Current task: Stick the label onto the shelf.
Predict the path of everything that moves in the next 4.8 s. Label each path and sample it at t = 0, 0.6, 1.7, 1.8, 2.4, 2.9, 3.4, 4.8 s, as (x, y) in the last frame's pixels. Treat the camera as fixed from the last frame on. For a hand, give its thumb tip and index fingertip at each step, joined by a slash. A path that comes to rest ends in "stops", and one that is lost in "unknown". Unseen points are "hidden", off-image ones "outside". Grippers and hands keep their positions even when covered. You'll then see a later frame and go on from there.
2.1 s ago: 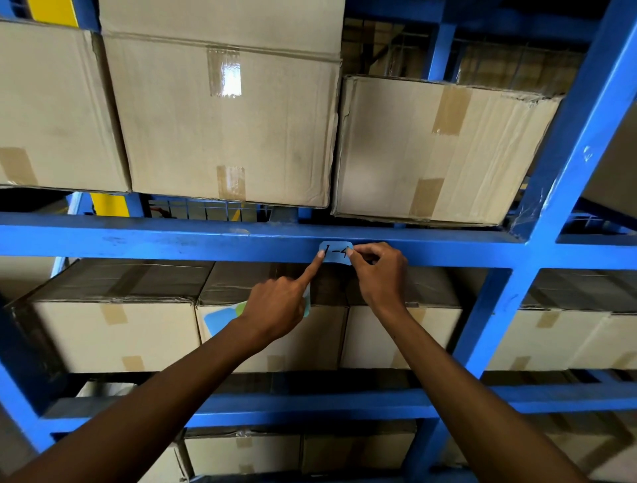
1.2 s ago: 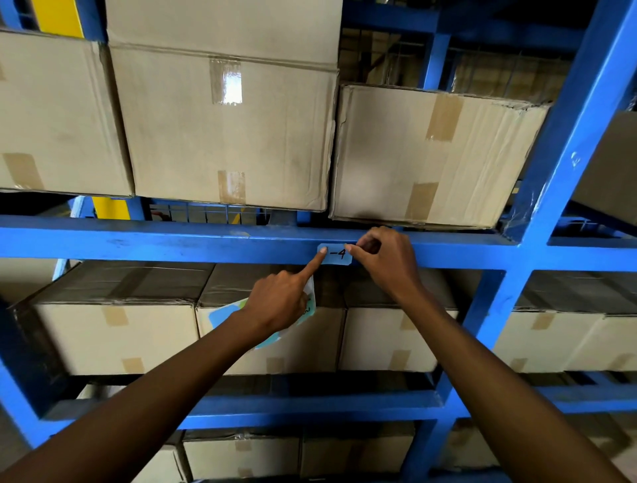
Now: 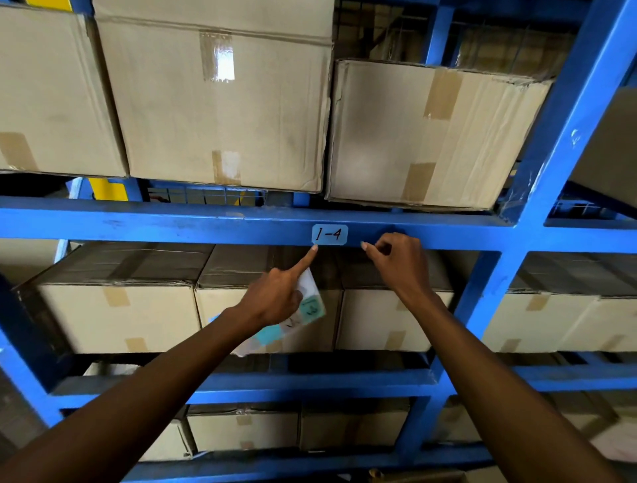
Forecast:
teal label marked 1-3: (311, 309) (513, 241) outside outside outside outside outside outside
tan label marked 1-5: (292, 322) (505, 271) outside outside outside outside outside outside
sheet of colored labels: (274, 317) (481, 286) (620, 248) (623, 238) outside outside outside outside
left hand: (300, 290)/(312, 238) (457, 257)/(432, 208) (604, 213)/(607, 155) (599, 207)/(612, 147) outside outside outside outside
right hand: (364, 243)/(372, 253) (534, 254)/(532, 241) outside outside outside outside outside outside

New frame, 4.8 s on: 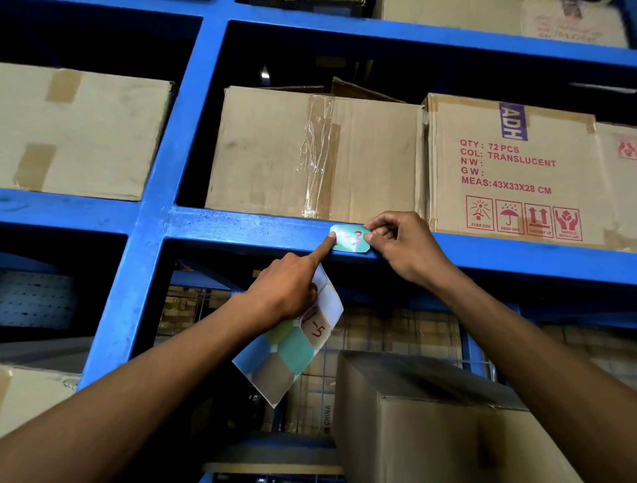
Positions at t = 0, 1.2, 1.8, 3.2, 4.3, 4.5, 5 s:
tan label marked 1-5: (316, 327) (306, 331) (298, 333) (347, 378) outside stops
sheet of colored labels: (290, 335) (281, 336) (270, 335) (324, 404) outside outside outside
left hand: (304, 278)/(333, 222) (307, 278)/(332, 223) (308, 277)/(333, 219) (284, 366)/(284, 293) outside outside outside
right hand: (366, 232)/(362, 227) (364, 232)/(381, 215) (386, 255)/(378, 221) (369, 385)/(370, 380) outside outside outside

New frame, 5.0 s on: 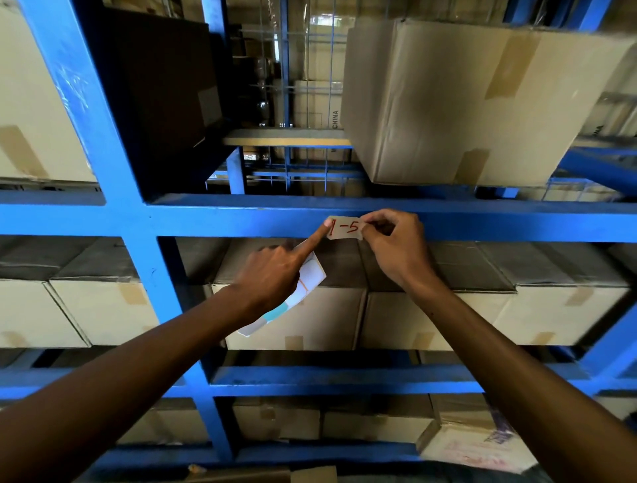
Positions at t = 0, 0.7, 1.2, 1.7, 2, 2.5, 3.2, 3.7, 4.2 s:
sheet of colored labels: (289, 294) (286, 294) (293, 285) (293, 285) (297, 275) (276, 304) (258, 387) hidden hidden
left hand: (292, 260)/(323, 211) (294, 259)/(321, 211) (300, 258)/(326, 212) (297, 263)/(334, 228) (294, 261)/(331, 231) (287, 273)/(314, 223) (236, 344)/(240, 259) outside unknown
right hand: (362, 221)/(360, 218) (362, 219)/(365, 220) (364, 225)/(373, 215) (357, 239)/(373, 203) (366, 232)/(376, 201) (372, 220)/(379, 198) (304, 415)/(310, 394) unknown

